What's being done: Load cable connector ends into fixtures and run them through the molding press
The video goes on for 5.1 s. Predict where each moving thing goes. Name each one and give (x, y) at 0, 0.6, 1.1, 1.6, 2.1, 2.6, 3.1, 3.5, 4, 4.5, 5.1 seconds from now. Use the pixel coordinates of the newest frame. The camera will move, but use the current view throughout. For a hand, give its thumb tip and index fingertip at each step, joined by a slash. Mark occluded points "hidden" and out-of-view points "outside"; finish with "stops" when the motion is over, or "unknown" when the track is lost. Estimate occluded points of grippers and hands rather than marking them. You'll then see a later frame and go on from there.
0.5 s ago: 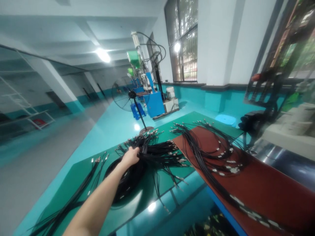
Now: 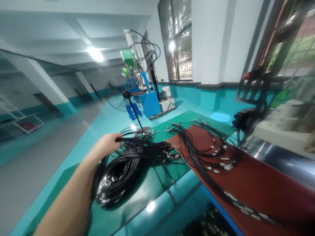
black cable bundle with connectors: (112, 142) (267, 223) outside hidden hidden hidden outside outside outside hidden hidden
left hand: (119, 142)/(122, 141) (259, 216)/(265, 222) outside unknown

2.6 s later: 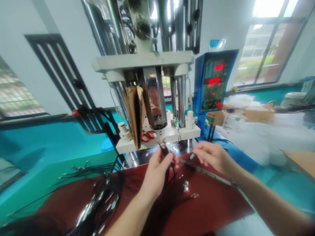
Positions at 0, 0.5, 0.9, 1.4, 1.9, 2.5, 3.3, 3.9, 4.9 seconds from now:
black cable bundle with connectors: (166, 159) (104, 167) (114, 167) (148, 163) (176, 182) (191, 187) (187, 192) (193, 198) (190, 192)
long metal fixture bar: (207, 172) (207, 172) (207, 172) (207, 172) hidden hidden (200, 174) (201, 182) (203, 182)
left hand: (174, 153)/(173, 154) (113, 154)/(116, 161) (118, 153)/(125, 157) (154, 147)/(160, 150) (189, 179)/(190, 188) (203, 188)/(204, 196) (197, 189)/(195, 193) (201, 198)/(203, 203) (204, 195)/(199, 195)
right hand: (195, 151)/(196, 157) (121, 127)/(127, 133) (136, 130)/(139, 137) (156, 145)/(158, 152) (168, 157)/(162, 158) (188, 166)/(181, 166) (218, 191)/(215, 188) (206, 186)/(201, 192) (207, 188)/(202, 182)

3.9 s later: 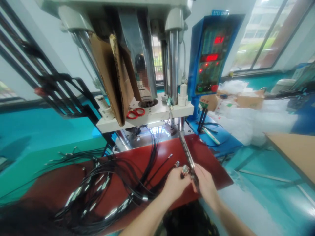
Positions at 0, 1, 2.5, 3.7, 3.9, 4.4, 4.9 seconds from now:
black cable bundle with connectors: (181, 176) (179, 171) (180, 170) (174, 167) (174, 166) (177, 170) (176, 173)
left hand: (189, 175)/(190, 179) (191, 173)/(187, 173) (188, 167)/(187, 172) (182, 155)/(184, 159) (181, 154)/(184, 160) (188, 164)/(185, 166) (185, 167)/(183, 168)
right hand: (194, 165)/(189, 170) (195, 167)/(191, 161) (196, 167)/(192, 162) (195, 165)/(191, 161) (196, 166)/(192, 162) (194, 167)/(190, 162) (190, 169)/(186, 163)

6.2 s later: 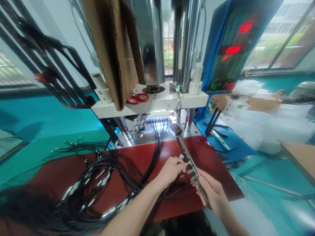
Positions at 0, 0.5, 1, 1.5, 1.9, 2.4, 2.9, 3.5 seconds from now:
black cable bundle with connectors: (179, 177) (178, 178) (180, 178) (179, 178) (175, 180) (173, 179) stops
left hand: (188, 163)/(186, 172) (181, 156)/(180, 163) (183, 159)/(179, 162) (186, 158)/(182, 167) (185, 157)/(182, 163) (183, 155)/(179, 163) (183, 153)/(179, 160) (180, 157)/(178, 161)

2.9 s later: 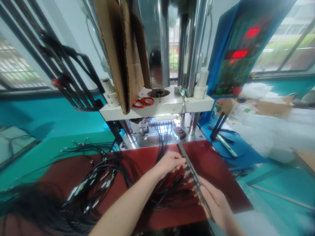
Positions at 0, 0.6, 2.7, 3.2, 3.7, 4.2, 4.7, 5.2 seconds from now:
black cable bundle with connectors: (162, 151) (162, 151) (166, 147) (195, 168) (203, 178) (215, 194) (227, 206) (196, 180)
black cable bundle with connectors: (175, 184) (177, 183) hidden hidden hidden hidden hidden (192, 181)
long metal fixture bar: (161, 123) (161, 123) hidden (174, 135) (204, 149) (210, 165) (206, 160) (206, 160)
long metal fixture bar: (194, 176) (194, 176) hidden hidden hidden (202, 173) stops
white plastic runner strip: hidden hidden hidden (178, 134) (195, 148) (201, 144) (221, 148) hidden
left hand: (187, 158)/(183, 166) (184, 162)/(182, 166) (167, 142)/(171, 139) (196, 149)/(203, 153) unknown

